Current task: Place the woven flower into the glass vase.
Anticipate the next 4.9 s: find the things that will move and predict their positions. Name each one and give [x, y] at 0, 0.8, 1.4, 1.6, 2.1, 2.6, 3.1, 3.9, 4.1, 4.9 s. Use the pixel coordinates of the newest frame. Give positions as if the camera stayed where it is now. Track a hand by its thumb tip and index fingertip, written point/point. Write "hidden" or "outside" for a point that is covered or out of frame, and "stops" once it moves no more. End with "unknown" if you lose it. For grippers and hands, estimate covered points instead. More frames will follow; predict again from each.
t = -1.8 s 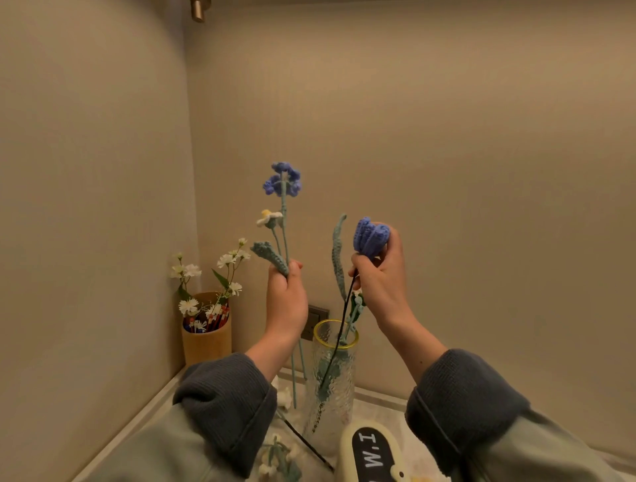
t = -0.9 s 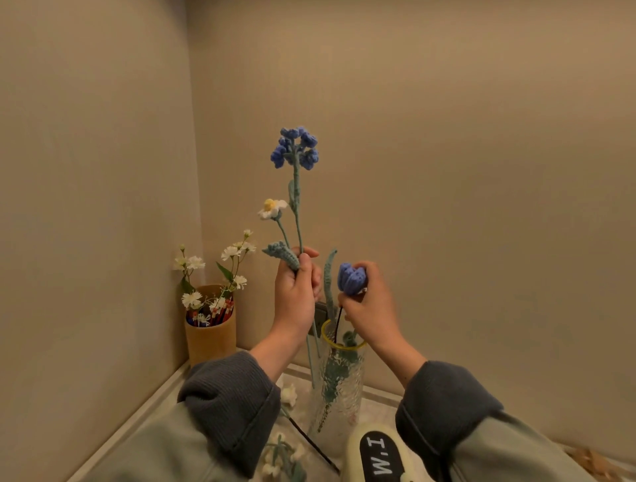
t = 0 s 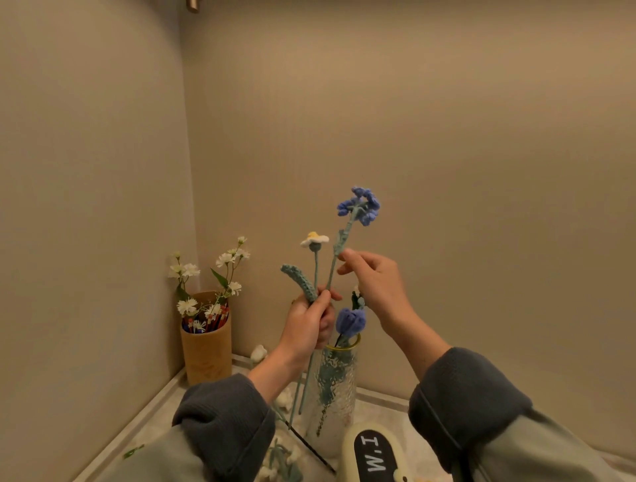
blue crochet blossom cluster: [359, 207] [442, 176] [407, 215] [405, 266] [400, 294] [394, 300] [392, 301] [381, 303] [386, 301] [396, 299]
white crochet daisy: [315, 241] [244, 201] [283, 241] [272, 272] [301, 278] [307, 304] [306, 304] [304, 304] [306, 305] [313, 306]
left hand: [327, 290]/[337, 301] [294, 233]/[304, 264] [320, 269]/[332, 295] [317, 294]/[332, 296] [331, 317]/[321, 311] [342, 347]/[301, 320] [358, 307]/[358, 286] [350, 319]/[352, 315] [345, 313]/[355, 305] [253, 477]/[256, 458]
right hand: [347, 250]/[338, 264] [388, 242]/[381, 248] [366, 274]/[363, 279] [362, 311]/[357, 315] [352, 332]/[351, 334] [369, 343]/[374, 335] [398, 303]/[381, 306] [380, 293]/[362, 296] [395, 313]/[372, 315] outside/[294, 477]

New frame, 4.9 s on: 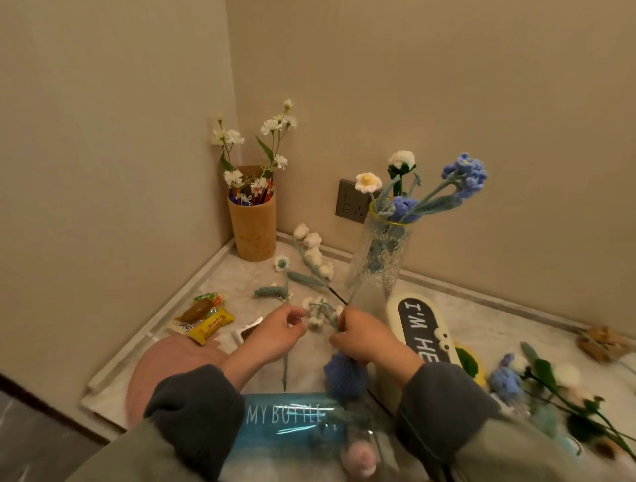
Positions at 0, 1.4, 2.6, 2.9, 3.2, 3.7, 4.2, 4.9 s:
white crochet daisy: [281, 264] [280, 168] [376, 15] [402, 81] [376, 153] [374, 159] stops
white crochet blossom cluster: [321, 312] [341, 175] outside [454, 107] [424, 173] [422, 191] stops
large blue crochet tulip: [346, 376] [346, 376] [346, 376] [346, 376] [346, 376] [346, 376] [354, 367] [361, 313]
left hand: [305, 323]/[307, 311] [311, 245]/[313, 243] [391, 136]/[397, 141] [397, 171]/[401, 170] [394, 207]/[388, 202] [369, 257]/[359, 227] [372, 378]/[350, 337] [391, 332]/[355, 265]
right hand: [332, 336]/[340, 328] [343, 242]/[345, 253] [458, 77]/[458, 84] [424, 161]/[425, 167] [410, 202]/[405, 206] [399, 260]/[400, 251] [392, 338]/[384, 327] [384, 356]/[370, 352]

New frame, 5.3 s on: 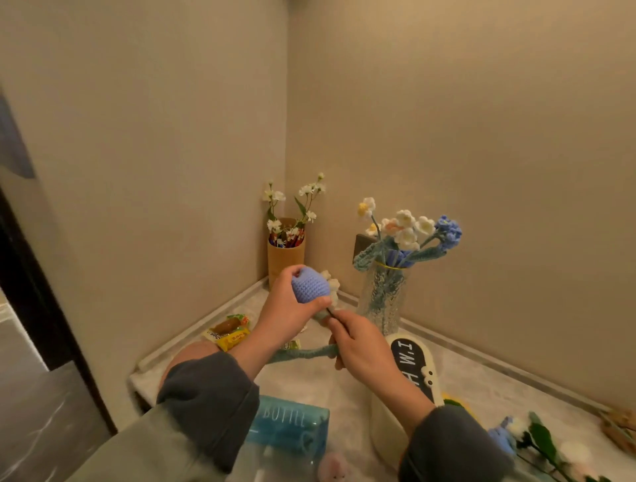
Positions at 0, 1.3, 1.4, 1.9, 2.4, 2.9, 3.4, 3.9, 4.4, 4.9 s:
large blue crochet tulip: [310, 286] [362, 102] [369, 91] [382, 138] [366, 197] [358, 196] stops
large pink crochet rose: hidden hidden hidden hidden hidden hidden hidden [448, 447] [461, 453] [490, 365]
crochet sunflower: [457, 405] [457, 405] [457, 405] [457, 405] [457, 405] [457, 405] [457, 405] [457, 405] [457, 405] [461, 424]
left hand: [331, 297]/[306, 265] [348, 198]/[356, 198] [358, 191]/[366, 191] [376, 215]/[379, 218] [355, 229]/[354, 219] [349, 251]/[344, 244] [359, 362]/[364, 350] outside outside [443, 430]/[458, 450]
right hand: [328, 316]/[318, 326] [345, 142]/[342, 148] [351, 133]/[351, 138] [371, 169]/[371, 173] [360, 220]/[370, 225] [353, 213]/[374, 188] [395, 344]/[393, 324] outside/[428, 480] outside/[479, 480] [484, 469]/[482, 452]

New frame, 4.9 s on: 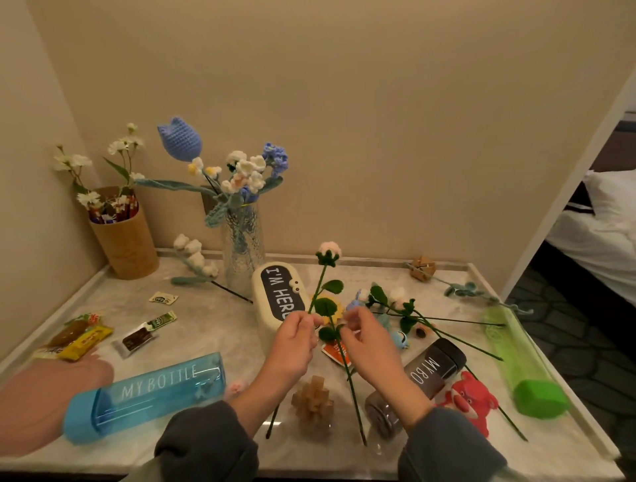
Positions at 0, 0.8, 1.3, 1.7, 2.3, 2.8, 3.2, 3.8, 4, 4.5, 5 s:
large pink crochet rose: [329, 252] [288, 195] [187, 41] outside outside [201, 31] [227, 51] [257, 136] [273, 147] [259, 153] [256, 158]
crochet sunflower: [332, 311] [331, 229] [363, 77] [337, 87] [284, 105] [286, 151] [281, 150] [284, 144] [275, 138] [283, 147] [277, 144]
left hand: [309, 314]/[323, 321] [290, 282]/[298, 277] [223, 163]/[224, 156] [210, 102]/[210, 98] [234, 114]/[232, 103] [232, 127]/[230, 117] [234, 132]/[234, 127] [243, 180]/[242, 166] [255, 180]/[233, 132] [261, 159]/[261, 127] [269, 178]/[260, 140]
right hand: [343, 326]/[340, 316] [333, 293]/[333, 292] [308, 152]/[307, 153] [280, 131]/[278, 135] [254, 156]/[253, 158] [256, 189]/[253, 194] [258, 197]/[249, 198] [262, 197]/[259, 187] [249, 194]/[249, 183] [250, 197]/[249, 191] [272, 201]/[271, 193]

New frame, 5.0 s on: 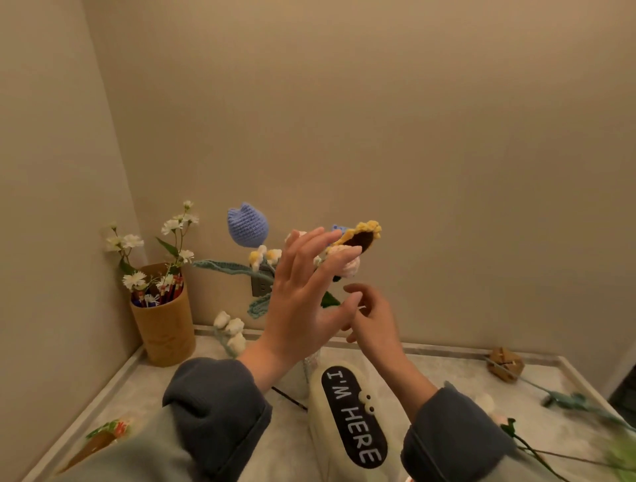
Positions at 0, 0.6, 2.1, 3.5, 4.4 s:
blue and white crochet rose: [484, 404] hidden [442, 322] [172, 156] [226, 139]
small pink crochet rose: hidden hidden [545, 348] [281, 138] [277, 121]
left hand: [358, 285]/[354, 246] [489, 339]/[492, 303] [502, 355]/[506, 349] [194, 231]/[213, 228] [262, 179]/[266, 178]
right hand: [345, 298]/[343, 287] [474, 352]/[471, 341] [523, 387]/[512, 377] [266, 211]/[265, 207] [285, 174]/[290, 166]

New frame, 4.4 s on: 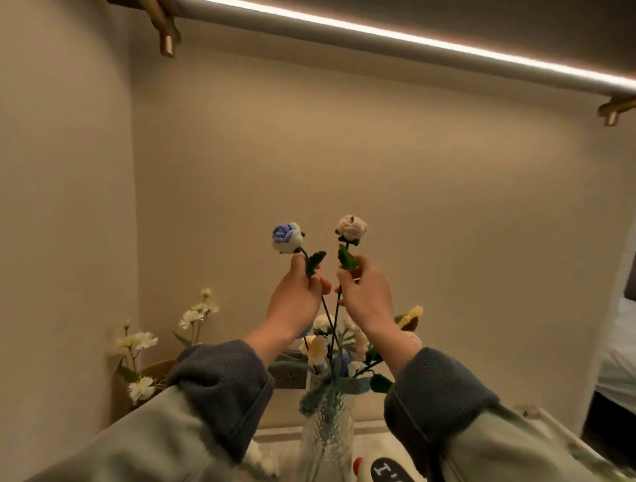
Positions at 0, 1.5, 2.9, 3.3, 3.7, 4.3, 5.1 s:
blue and white crochet rose: [287, 238] [308, 276] [305, 316] stops
small pink crochet rose: [351, 228] hidden [340, 321] stops
white crochet tulip: hidden hidden hidden [535, 475] [535, 475] [509, 441] [472, 392]
blue crochet rose: outside outside outside outside outside outside [469, 334]
left hand: [314, 271]/[316, 269] [320, 302]/[314, 312] [486, 345]/[483, 310] [546, 414]/[530, 380] [532, 470]/[524, 453] outside [503, 446]/[516, 468]
right hand: [338, 266]/[339, 259] [334, 320]/[327, 296] [506, 323]/[493, 303] [565, 398]/[551, 386] [548, 447]/[529, 431] [504, 458]/[483, 458] [503, 381]/[502, 380]

